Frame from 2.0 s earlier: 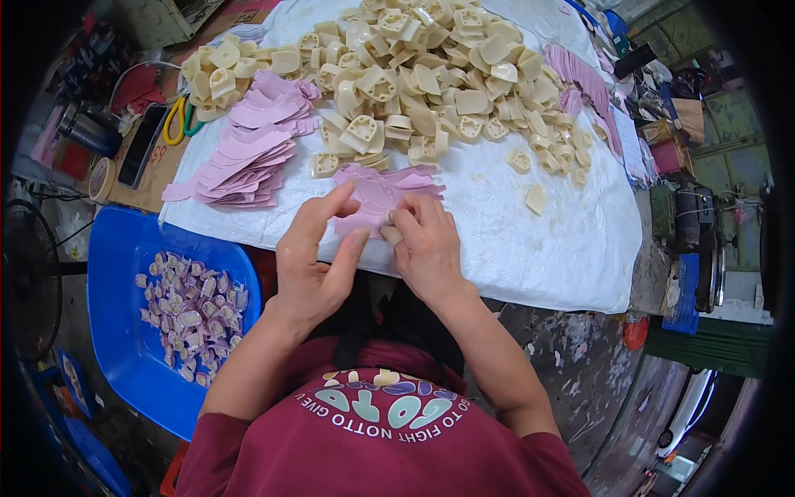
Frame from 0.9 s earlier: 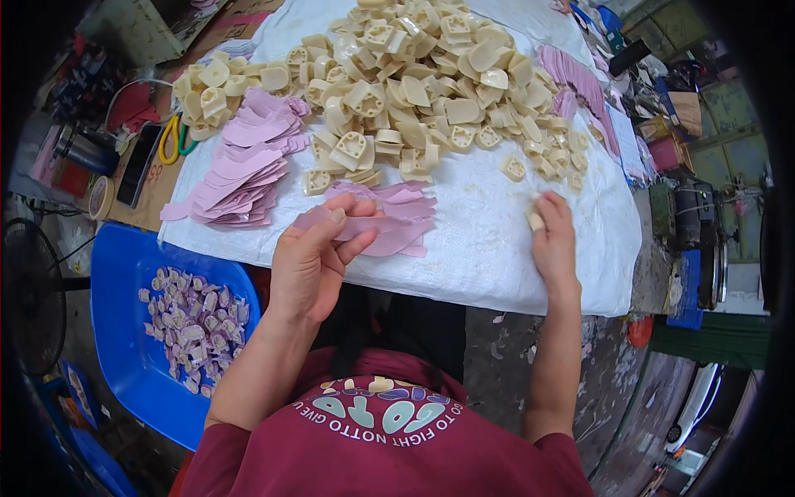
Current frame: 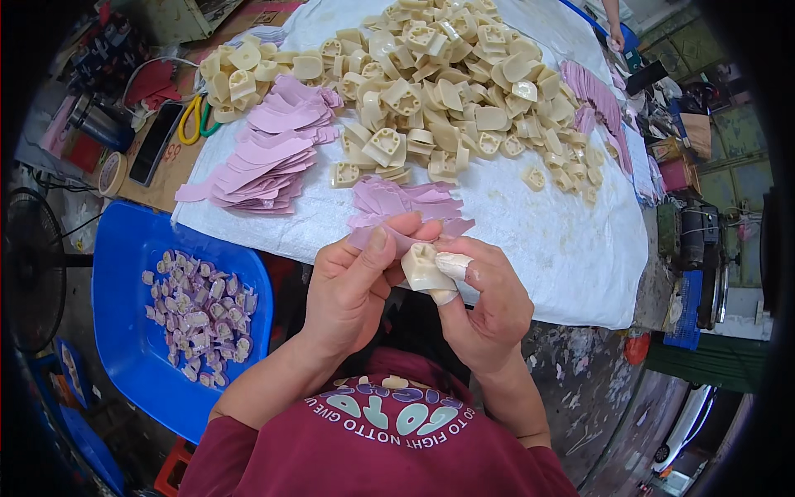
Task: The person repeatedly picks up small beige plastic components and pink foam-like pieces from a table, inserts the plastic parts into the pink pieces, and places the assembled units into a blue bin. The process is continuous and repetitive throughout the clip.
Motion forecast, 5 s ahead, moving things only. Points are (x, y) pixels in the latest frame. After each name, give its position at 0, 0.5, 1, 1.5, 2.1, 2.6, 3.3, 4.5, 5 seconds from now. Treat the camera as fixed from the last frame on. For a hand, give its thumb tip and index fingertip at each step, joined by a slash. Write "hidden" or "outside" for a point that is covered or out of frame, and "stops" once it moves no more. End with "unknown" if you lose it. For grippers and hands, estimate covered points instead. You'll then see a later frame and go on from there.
pink glitter-backed strip: (395, 239) (418, 243) (419, 281) (423, 290) (432, 254) (462, 274) (445, 271) (408, 272) (412, 262)
beige plastic heel piece: (425, 267) (436, 253) (441, 267) (447, 269) (440, 268) (444, 280) (432, 254) (430, 255) (415, 268)
left hand: (379, 229)/(417, 216) (402, 245)/(416, 237) (423, 269)/(424, 264) (426, 276)/(434, 265) (422, 278)/(428, 269) (415, 294)/(428, 288) (419, 263)/(430, 258) (402, 237)/(426, 206) (408, 225)/(418, 194)
right hand: (439, 280)/(456, 271) (446, 270)/(454, 258) (456, 281)/(462, 272) (436, 280)/(448, 273) (434, 283)/(452, 253) (476, 283)/(461, 263) (456, 274)/(443, 256) (445, 263)/(455, 220) (420, 251)/(413, 218)

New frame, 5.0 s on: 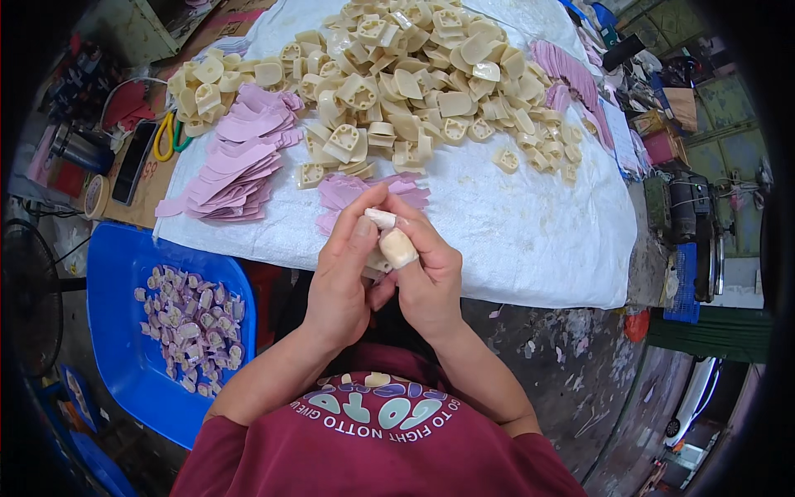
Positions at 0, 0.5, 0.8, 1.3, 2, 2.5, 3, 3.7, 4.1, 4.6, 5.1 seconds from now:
pink glitter-backed strip: (376, 256) (379, 246) (392, 253) (397, 281) (403, 267) (392, 236) (408, 236) (301, 291) hidden hidden hidden
beige plastic heel piece: (378, 262) (395, 260) (395, 259) (407, 276) (402, 256) (390, 234) (407, 239) (301, 284) hidden hidden hidden
pink glitter-backed strip: hidden hidden hidden hidden hidden hidden hidden hidden (365, 233) (461, 213) (368, 215)
left hand: (367, 220)/(380, 187) (375, 246)/(373, 185) (392, 269)/(371, 186) (388, 287)/(422, 228) (407, 269)/(399, 234) (410, 246)/(381, 221) (405, 257)/(399, 211) (287, 229)/(316, 221) (175, 294)/(161, 282) (374, 257)/(378, 237) (355, 203)/(376, 194)
right hand: (386, 244)/(377, 212) (398, 274)/(387, 219) (399, 264)/(385, 217) (423, 252)/(404, 244) (431, 239)/(414, 222) (418, 230)/(403, 208) (426, 233)/(397, 248) (321, 286)/(320, 306) (388, 244)/(392, 232) (477, 214)/(474, 207) (512, 171)/(520, 149)

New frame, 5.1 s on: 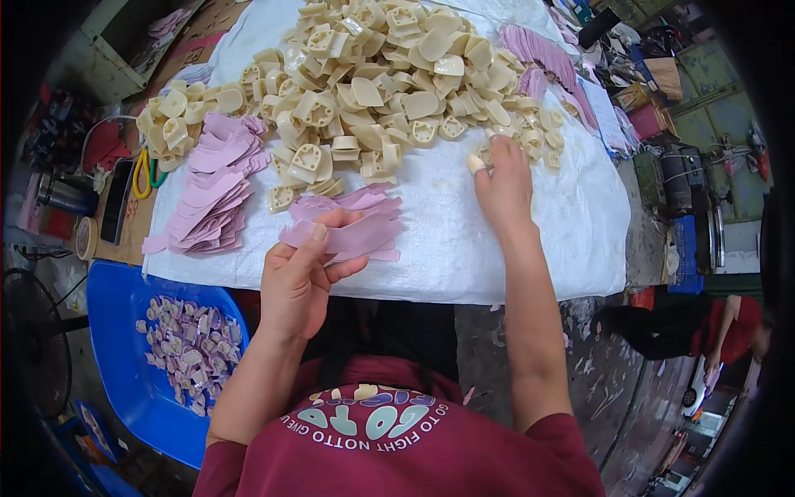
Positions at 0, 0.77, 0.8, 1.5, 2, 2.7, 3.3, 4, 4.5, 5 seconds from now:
pink glitter-backed strip: (335, 235) (324, 226) (321, 227) (328, 249) (345, 263) (364, 278) (378, 278) (397, 279) (389, 265) (379, 287)
beige plastic heel piece: (486, 154) (317, 283) (333, 278) (342, 277) (355, 271) (375, 270) (374, 273) (357, 298) (361, 260) (368, 281)
left hand: (319, 226)/(342, 212) (287, 218)/(320, 200) (287, 219)/(318, 200) (314, 246)/(353, 230) (348, 269)/(357, 259) (356, 268)/(370, 250) (362, 269)/(368, 259) (357, 305)/(357, 299) (363, 274)/(367, 268) (374, 275)/(369, 265)
right hand: (487, 165)/(493, 141) (331, 299)/(338, 259) (338, 293)/(346, 255) (379, 277)/(388, 272) (379, 277)/(378, 266) (383, 281)/(394, 271) (378, 282)/(393, 275) (422, 284)/(401, 267) (405, 275)/(389, 247) (405, 281)/(393, 264)

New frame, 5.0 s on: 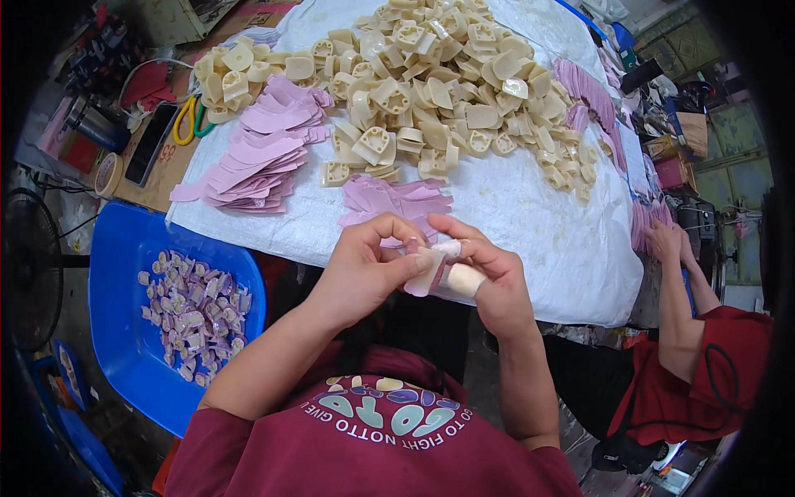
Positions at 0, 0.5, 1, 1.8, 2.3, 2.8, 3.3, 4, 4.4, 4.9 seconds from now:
pink glitter-backed strip: (425, 276) (418, 260) (428, 229) (393, 272) (394, 271) (418, 254) (413, 261) (415, 285) (422, 265) (416, 246)
beige plastic heel piece: (426, 265) (412, 256) (443, 231) (396, 259) (401, 260) (404, 249) (416, 268) (418, 275) (423, 256) (416, 243)
left hand: (421, 263)/(419, 253) (410, 260)/(408, 254) (407, 238)/(412, 213) (389, 222)/(388, 183) (394, 227)/(397, 186) (394, 240)/(391, 188) (421, 295)/(392, 176) (403, 290)/(416, 249) (424, 270)/(417, 240) (426, 255)/(406, 231)
right hand: (450, 274)/(442, 256) (433, 264)/(436, 250) (444, 251)/(460, 245) (400, 245)/(396, 209) (399, 274)/(394, 225) (398, 273)/(403, 223) (421, 269)/(403, 233) (447, 269)/(438, 253) (456, 241)/(437, 223) (445, 234)/(429, 214)

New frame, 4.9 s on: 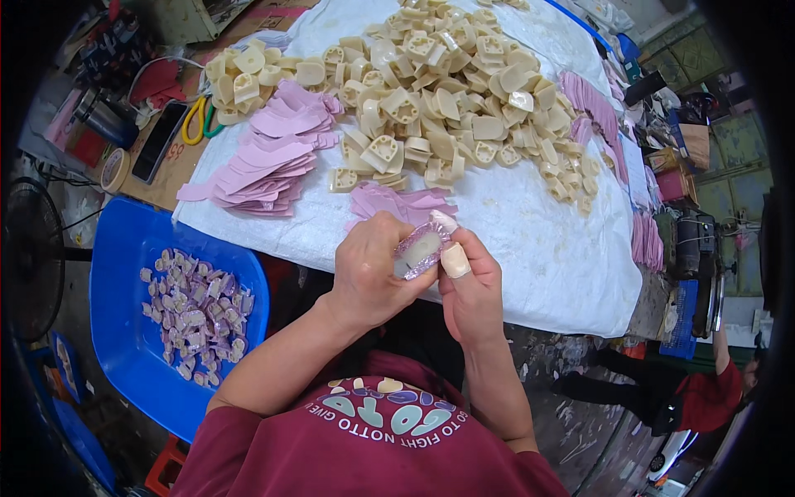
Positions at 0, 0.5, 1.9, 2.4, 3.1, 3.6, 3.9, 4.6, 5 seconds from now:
pink glitter-backed strip: (420, 252) (390, 254) hidden hidden hidden hidden hidden hidden hidden
beige plastic heel piece: (420, 250) (390, 256) hidden hidden hidden hidden hidden hidden hidden
pink glitter-backed strip: hidden hidden (376, 234) (451, 224) (472, 221) (360, 198) (345, 198) (503, 178) (492, 169)
beige plastic heel piece: hidden hidden hidden hidden hidden hidden (516, 186) (539, 210) (551, 224)
left hand: (429, 261)/(411, 237) (392, 268)/(383, 237) (376, 282)/(383, 264) (369, 272)/(370, 250) (373, 263)/(378, 242) (352, 195)/(368, 184) (335, 182)/(359, 168) (501, 165)/(516, 173) (489, 156)/(497, 156)
right hand: (449, 242)/(434, 221) (401, 259)/(403, 234) (413, 243)/(413, 231) (470, 230)/(473, 223) (483, 230)/(487, 218) (444, 190)/(464, 175) (512, 201)/(520, 189) (506, 231)/(506, 216) (544, 232)/(547, 222)

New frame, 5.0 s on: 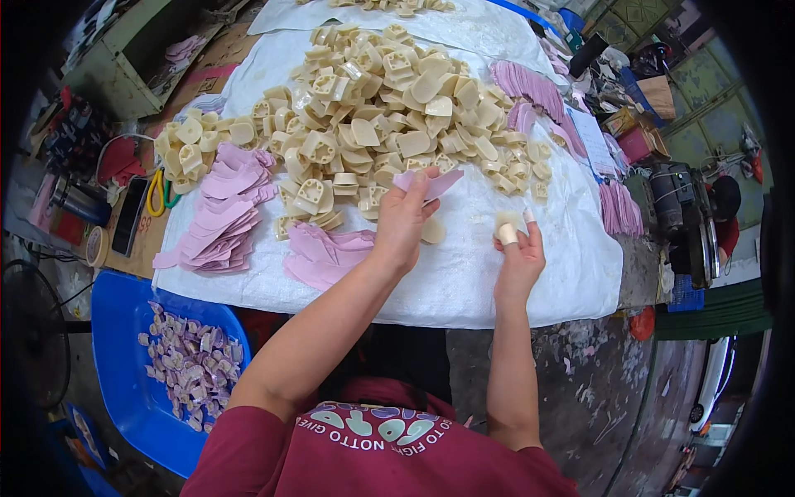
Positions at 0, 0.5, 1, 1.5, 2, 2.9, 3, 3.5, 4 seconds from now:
pink glitter-backed strip: (429, 184) (337, 242) (333, 265) (353, 275) (357, 312) (364, 313) (364, 313) (392, 312) (393, 288)
beige plastic heel piece: (507, 222) (375, 279) (366, 295) (369, 283) (375, 292) (380, 286) (380, 292) (370, 327) (380, 279)
left hand: (421, 172)/(433, 169) (322, 229)/(344, 215) (315, 260)/(354, 238) (339, 278)/(360, 270) (367, 297)/(360, 301) (361, 282)/(361, 277) (364, 300)/(363, 295) (351, 342)/(354, 330) (366, 297)/(373, 287)
right hand: (502, 233)/(503, 221) (379, 294)/(389, 267) (375, 303)/(389, 288) (387, 302)/(388, 289) (394, 306)/(389, 297) (376, 301)/(385, 292) (379, 303)/(392, 291) (413, 308)/(396, 297) (397, 293)/(385, 278)

